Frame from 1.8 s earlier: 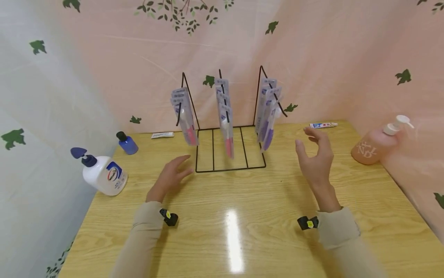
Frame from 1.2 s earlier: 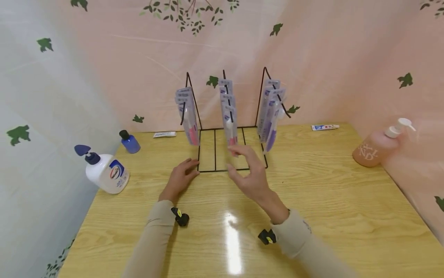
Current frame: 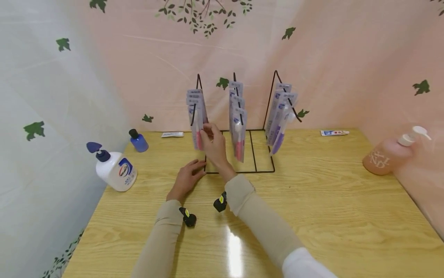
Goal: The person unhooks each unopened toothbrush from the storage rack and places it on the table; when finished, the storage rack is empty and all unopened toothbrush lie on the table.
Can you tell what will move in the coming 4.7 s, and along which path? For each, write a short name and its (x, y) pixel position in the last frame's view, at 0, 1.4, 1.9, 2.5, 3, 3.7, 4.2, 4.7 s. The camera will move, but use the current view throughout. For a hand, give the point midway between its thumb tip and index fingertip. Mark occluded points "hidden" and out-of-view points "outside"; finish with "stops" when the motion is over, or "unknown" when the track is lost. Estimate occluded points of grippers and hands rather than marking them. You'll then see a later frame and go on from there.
packaged pink toothbrush: (197, 125) (213, 151) (230, 193) (223, 214) (223, 217) stops
right hand: (202, 128) (222, 149) (233, 185) (227, 203) (227, 206) (206, 140) (206, 121) (202, 118)

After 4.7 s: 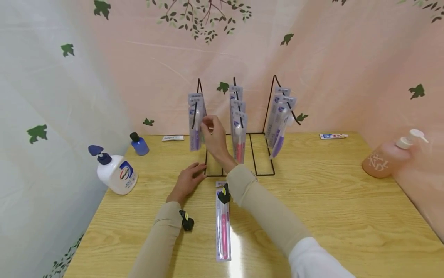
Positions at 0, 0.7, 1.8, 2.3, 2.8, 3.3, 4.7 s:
packaged purple toothbrush: (196, 124) (200, 134) (227, 174) (240, 212) (240, 221) stops
right hand: (203, 121) (205, 122) (230, 160) (245, 193) (243, 202) (231, 178) (205, 120)

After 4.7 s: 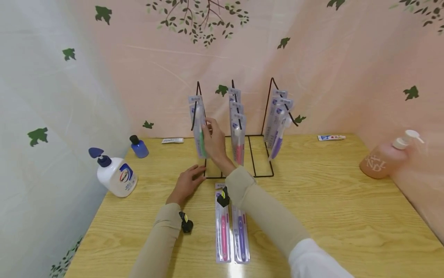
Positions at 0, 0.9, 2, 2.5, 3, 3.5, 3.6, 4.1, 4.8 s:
packaged green toothbrush: (198, 127) (205, 148) (236, 178) (260, 215) (257, 221) (257, 225) stops
right hand: (204, 122) (208, 139) (238, 168) (261, 199) (259, 205) (260, 204) (260, 201) (250, 151) (244, 137)

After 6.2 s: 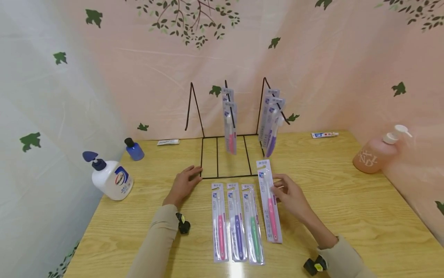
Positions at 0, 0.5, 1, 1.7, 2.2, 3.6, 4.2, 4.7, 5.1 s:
packaged pink toothbrush: (269, 202) (269, 220) stops
packaged pink toothbrush: (230, 129) (230, 129) (230, 129) (230, 129) (230, 129) (237, 155) (256, 167) (280, 192) (288, 207)
right hand: (272, 182) (271, 199) (272, 203) (246, 151) (236, 125) (242, 144) (260, 156) (282, 175) (289, 188)

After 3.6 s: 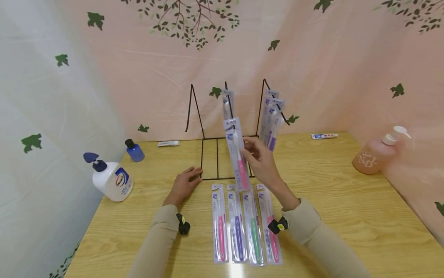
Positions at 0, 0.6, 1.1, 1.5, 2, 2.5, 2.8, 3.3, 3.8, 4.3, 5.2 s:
packaged pink toothbrush: (237, 154) (255, 166) (279, 192) (287, 207) (288, 215) (286, 219) (291, 229) stops
packaged purple toothbrush: (228, 108) (228, 108) (228, 108) (228, 108) (228, 108) (228, 108) (228, 108) (228, 108) (229, 116) (231, 127) (241, 155)
right hand: (242, 145) (260, 156) (282, 176) (289, 188) (288, 197) (283, 193) (261, 170) (239, 132) (233, 112) (236, 115) (244, 142)

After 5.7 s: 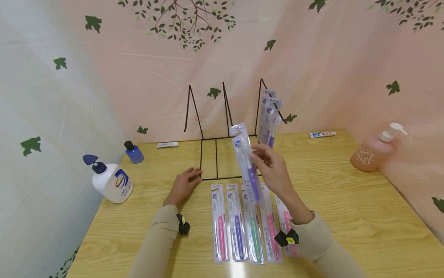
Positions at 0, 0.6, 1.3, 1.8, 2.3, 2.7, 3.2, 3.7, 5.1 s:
packaged purple toothbrush: (247, 164) (289, 191) (306, 216) stops
packaged purple toothbrush: (273, 127) (273, 127) (273, 127) (273, 127) (273, 127) (273, 127) (270, 132) (275, 143) (318, 186)
right hand: (251, 152) (292, 175) (306, 196) (307, 200) (293, 162) (279, 132) (275, 128) (281, 134) (322, 173)

